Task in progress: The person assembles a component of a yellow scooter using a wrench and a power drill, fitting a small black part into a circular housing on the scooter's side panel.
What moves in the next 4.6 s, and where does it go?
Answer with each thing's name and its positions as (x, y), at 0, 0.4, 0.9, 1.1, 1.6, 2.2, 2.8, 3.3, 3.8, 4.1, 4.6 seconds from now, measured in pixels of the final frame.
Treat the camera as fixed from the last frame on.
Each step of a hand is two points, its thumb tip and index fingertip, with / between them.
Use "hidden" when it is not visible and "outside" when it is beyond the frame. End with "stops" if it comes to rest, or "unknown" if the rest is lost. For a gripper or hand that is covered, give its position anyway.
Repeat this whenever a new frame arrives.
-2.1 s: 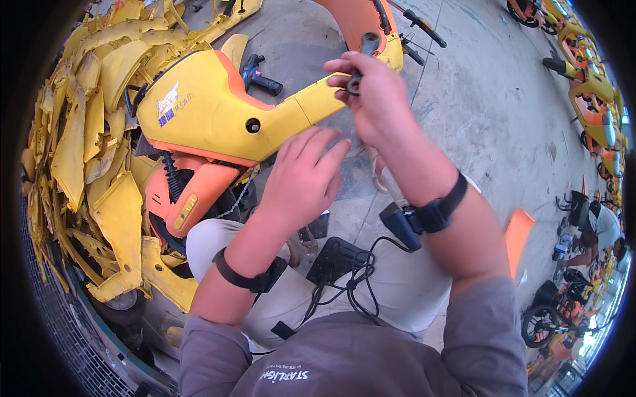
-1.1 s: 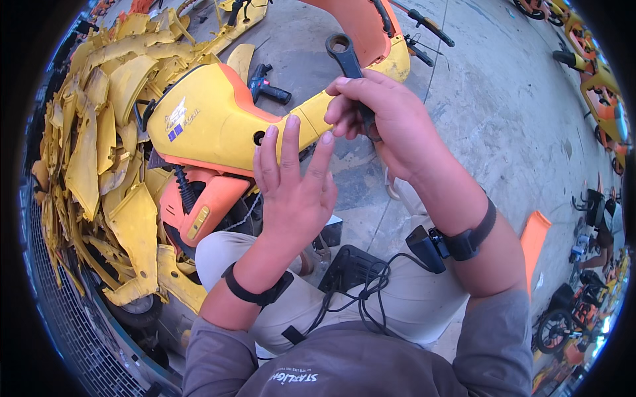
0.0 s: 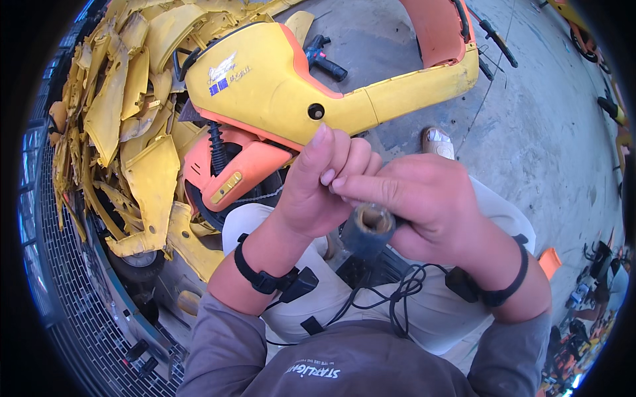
black metal crank arm (wrench-like): (376, 226) (367, 239) (358, 236) (359, 233) (355, 223) (337, 195) (384, 129) (380, 124) (377, 129) (377, 131) (391, 127)
left hand: (312, 120)/(322, 179) (309, 118)/(323, 176) (312, 114)/(320, 174) (316, 115)/(322, 174) (325, 118)/(326, 170) (317, 108)/(321, 148) (341, 123)/(348, 116) (352, 138)/(364, 127) (349, 139)/(359, 134) (344, 139)/(355, 137) (356, 132)/(366, 125)
right hand: (379, 213)/(345, 188) (379, 220)/(342, 189) (380, 208)/(336, 179) (379, 207)/(338, 178) (376, 206)/(340, 175) (363, 188)/(344, 165) (375, 149)/(371, 140) (377, 144)/(367, 138) (373, 146)/(369, 145) (373, 149)/(368, 147) (374, 141)/(366, 137)

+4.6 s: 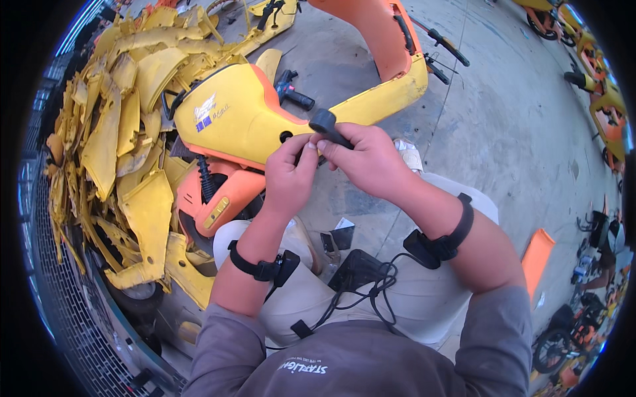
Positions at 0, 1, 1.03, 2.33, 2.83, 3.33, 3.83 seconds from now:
black metal crank arm (wrench-like): (336, 136) (366, 126) (366, 126) (342, 138) (339, 141) (340, 139) (351, 138)
left hand: (312, 145)/(320, 139) (313, 147)/(327, 139) (314, 147)/(327, 139) (318, 153)/(319, 154) (311, 155)/(317, 151) (308, 150)/(316, 145) (312, 145)/(322, 140)
right hand: (323, 148)/(319, 147) (354, 111)/(341, 120) (354, 111)/(341, 121) (327, 152)/(323, 153) (324, 154)/(321, 154) (321, 149)/(314, 147) (334, 133)/(324, 139)

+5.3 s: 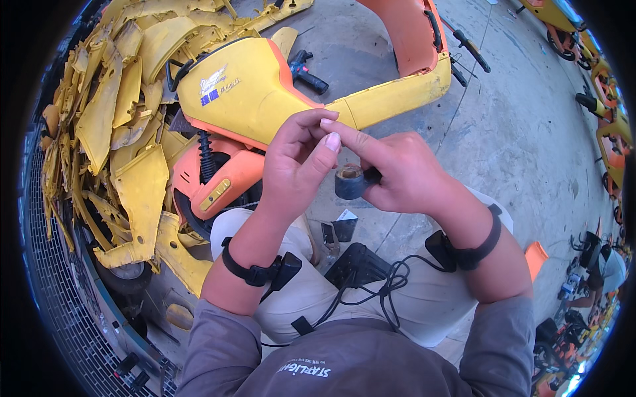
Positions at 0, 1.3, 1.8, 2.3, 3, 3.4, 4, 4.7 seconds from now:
black metal crank arm (wrench-like): (364, 180) (353, 178) (352, 183) stops
left hand: (336, 140)/(332, 115) (334, 139)/(334, 133) (335, 141)/(331, 138) unknown
right hand: (370, 182)/(325, 125) (366, 162)/(343, 113) (365, 167)/(342, 120) (366, 171)/(342, 121) (368, 171)/(344, 120) (371, 172)/(348, 117) (368, 170)/(348, 120) (367, 169)/(347, 123)

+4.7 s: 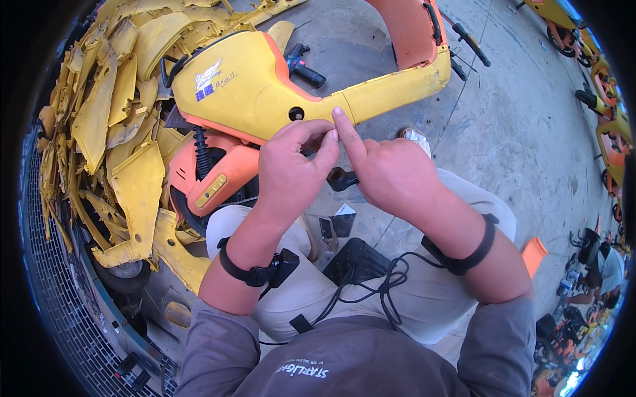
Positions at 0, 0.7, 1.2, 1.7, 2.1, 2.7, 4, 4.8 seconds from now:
black metal crank arm (wrench-like): (350, 179) (349, 178) (349, 179) (347, 179) (351, 170) (327, 130) (356, 106) (380, 145)
left hand: (334, 138)/(331, 130) (334, 137)/(330, 136) (335, 139)/(332, 135) (336, 139)/(332, 140) (331, 128)/(330, 129) (326, 96)/(308, 67) (326, 136)/(327, 122) (342, 160)/(348, 148)
right hand: (365, 164)/(344, 116) (365, 163)/(344, 121) (365, 163)/(345, 122) (365, 165)/(345, 125) (369, 159)/(350, 119) (333, 99)/(301, 58) (330, 133)/(338, 131) (351, 159)/(354, 151)

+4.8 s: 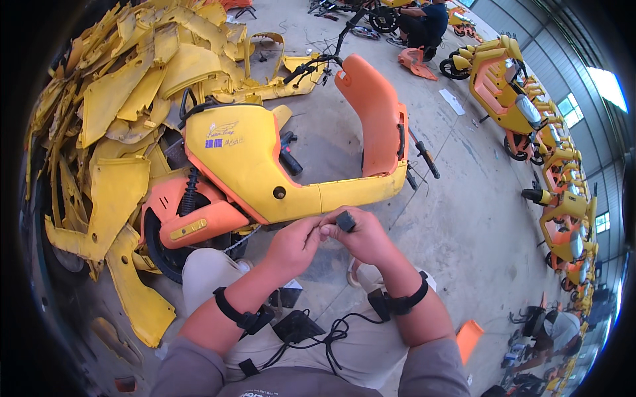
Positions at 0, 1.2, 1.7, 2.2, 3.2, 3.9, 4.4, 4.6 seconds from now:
black metal crank arm (wrench-like): (347, 224) (364, 265) (370, 255) (374, 257) (370, 210) (397, 193) (341, 205) (332, 198)
left hand: (320, 230)/(324, 223) (337, 227)/(342, 215) (334, 231)/(341, 225) (337, 239)/(344, 232) (338, 245)/(329, 250) (328, 271)/(319, 266) (312, 268)/(321, 265) (322, 268)/(320, 268)
right hand: (326, 230)/(328, 226) (369, 254)/(343, 231) (356, 255)/(344, 231) (359, 254)/(345, 238) (360, 213)/(355, 204) (401, 185)/(394, 185) (329, 199)/(324, 206) (330, 193)/(325, 198)

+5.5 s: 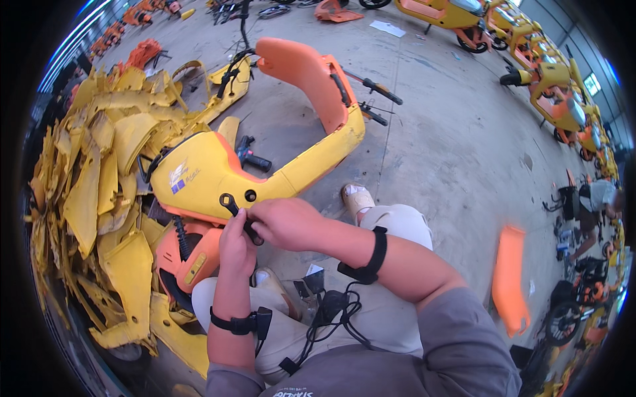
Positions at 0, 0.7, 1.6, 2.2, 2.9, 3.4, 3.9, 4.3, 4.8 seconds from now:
black metal crank arm (wrench-like): (241, 218) (263, 220) (282, 229) (275, 203) (366, 116) (356, 131) (356, 146) (338, 150) (325, 154)
left hand: (240, 211)/(252, 209) (265, 223)/(263, 221) (283, 222)/(286, 220) (265, 211)/(278, 205) (287, 223)/(286, 216) (295, 224)/(295, 219) (301, 228)/(297, 234) (310, 240)/(306, 239) (309, 246)/(302, 242)
right hand: (257, 229)/(260, 221) (292, 229)/(296, 224) (291, 237)/(298, 227) (272, 218)/(278, 211) (360, 109)/(353, 99) (347, 122)/(344, 117) (347, 136)/(344, 140) (331, 145)/(328, 143) (316, 150)/(316, 151)

